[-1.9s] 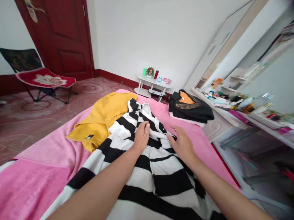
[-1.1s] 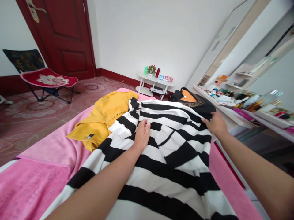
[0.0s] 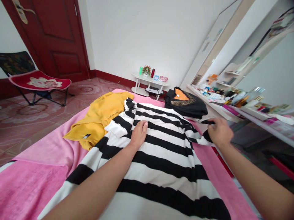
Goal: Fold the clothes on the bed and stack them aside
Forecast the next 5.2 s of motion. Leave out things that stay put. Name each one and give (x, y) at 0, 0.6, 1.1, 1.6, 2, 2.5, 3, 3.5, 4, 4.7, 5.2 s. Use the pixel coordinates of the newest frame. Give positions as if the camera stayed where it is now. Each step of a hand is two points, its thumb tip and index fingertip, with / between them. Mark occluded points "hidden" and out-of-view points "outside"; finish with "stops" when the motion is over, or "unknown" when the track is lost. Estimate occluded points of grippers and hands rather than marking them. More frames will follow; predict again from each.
black and white striped sweater: (156, 153) (151, 148) (148, 145) (147, 146) (146, 144) (150, 144) (153, 147) (149, 155) (151, 160) (150, 165) (151, 147)
left hand: (146, 123)/(148, 123) (148, 132)/(150, 131) (123, 112)/(125, 111) (117, 100)/(118, 98) (131, 111)/(130, 108) (136, 117)/(136, 113) (132, 128)/(132, 122) (101, 152)/(110, 143) (85, 166)/(95, 151) (138, 148)/(142, 140) (141, 120)/(139, 116)
right hand: (207, 125)/(207, 121) (179, 136)/(181, 132) (180, 136)/(181, 132) (180, 136)/(181, 132) (181, 135)/(181, 132) (182, 135)/(186, 130) (181, 139)/(187, 134) (200, 178)/(198, 164) (244, 218)/(229, 196) (177, 170)/(174, 152) (170, 140)/(174, 134)

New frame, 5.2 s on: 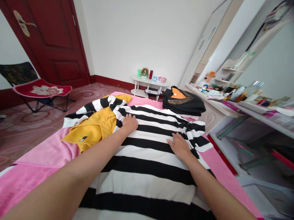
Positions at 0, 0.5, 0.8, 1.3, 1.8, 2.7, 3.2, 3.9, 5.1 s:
black and white striped sweater: (149, 147) (152, 144) (152, 145) (154, 146) (149, 151) (155, 152) (155, 148) (147, 151) (145, 163)
left hand: (138, 120)/(136, 117) (147, 114)/(144, 109) (143, 110)/(143, 109) (151, 119)/(148, 115) (139, 126)/(133, 121) (149, 137)/(147, 129) (149, 136)/(148, 128) (148, 138)/(146, 129) (158, 110)/(175, 96)
right hand: (168, 138)/(172, 132) (165, 118)/(168, 115) (170, 117)/(174, 115) (168, 118)/(171, 117) (166, 130)/(172, 126) (192, 131)/(188, 130) (188, 130)/(189, 128) (154, 133)/(158, 126) (181, 130)/(180, 127)

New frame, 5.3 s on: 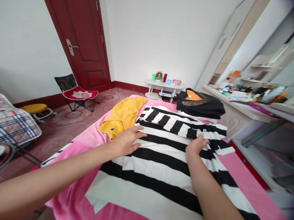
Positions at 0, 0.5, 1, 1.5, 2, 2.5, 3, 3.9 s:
black and white striped sweater: (163, 149) (161, 149) (164, 148) (173, 146) (177, 146) (177, 146) (173, 141) (173, 147)
left hand: (140, 145)/(147, 137) (117, 159)/(114, 159) unknown
right hand: (202, 134)/(204, 133) (158, 126)/(168, 120) (162, 119)/(169, 111) (179, 114)/(188, 108) (188, 118)/(199, 117) (187, 122)/(197, 120) (173, 114)/(172, 111) (155, 116)/(159, 113)

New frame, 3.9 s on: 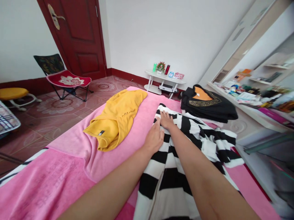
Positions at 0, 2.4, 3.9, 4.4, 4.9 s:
black and white striped sweater: (177, 156) (185, 170) (190, 163) (186, 162) (182, 156)
left hand: (163, 130)/(161, 118) (159, 127)/(159, 121) (173, 132)/(169, 123) (175, 151)/(171, 138) (176, 151)/(171, 137)
right hand: (157, 116)/(161, 111) (177, 186)/(171, 188) (166, 160)/(164, 161) (201, 149)/(197, 146) (236, 153)/(237, 154)

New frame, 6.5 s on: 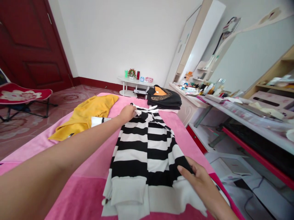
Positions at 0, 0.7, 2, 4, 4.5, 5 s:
black and white striped sweater: (146, 144) (139, 143) (140, 133) (137, 141) (135, 141) (137, 140)
right hand: (179, 165)/(172, 160) (146, 147)/(142, 148) (141, 110)/(144, 107) unknown

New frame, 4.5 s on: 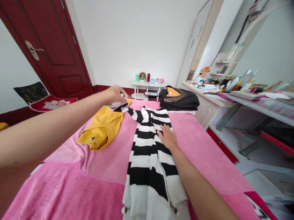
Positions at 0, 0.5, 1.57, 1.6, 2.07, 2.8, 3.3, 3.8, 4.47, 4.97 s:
black and white striped sweater: (151, 147) (154, 147) (157, 141) (157, 141) (160, 142) (154, 152) (152, 156) (155, 126) (154, 134) (156, 133)
left hand: (126, 104)/(125, 100) (181, 196)/(192, 193) (162, 132)/(159, 124) (162, 132)/(159, 124) (161, 131)/(158, 123) (141, 153)/(148, 144) (132, 172)/(139, 173) (139, 119)/(140, 121) (151, 117)/(148, 114) (149, 118)/(143, 113)

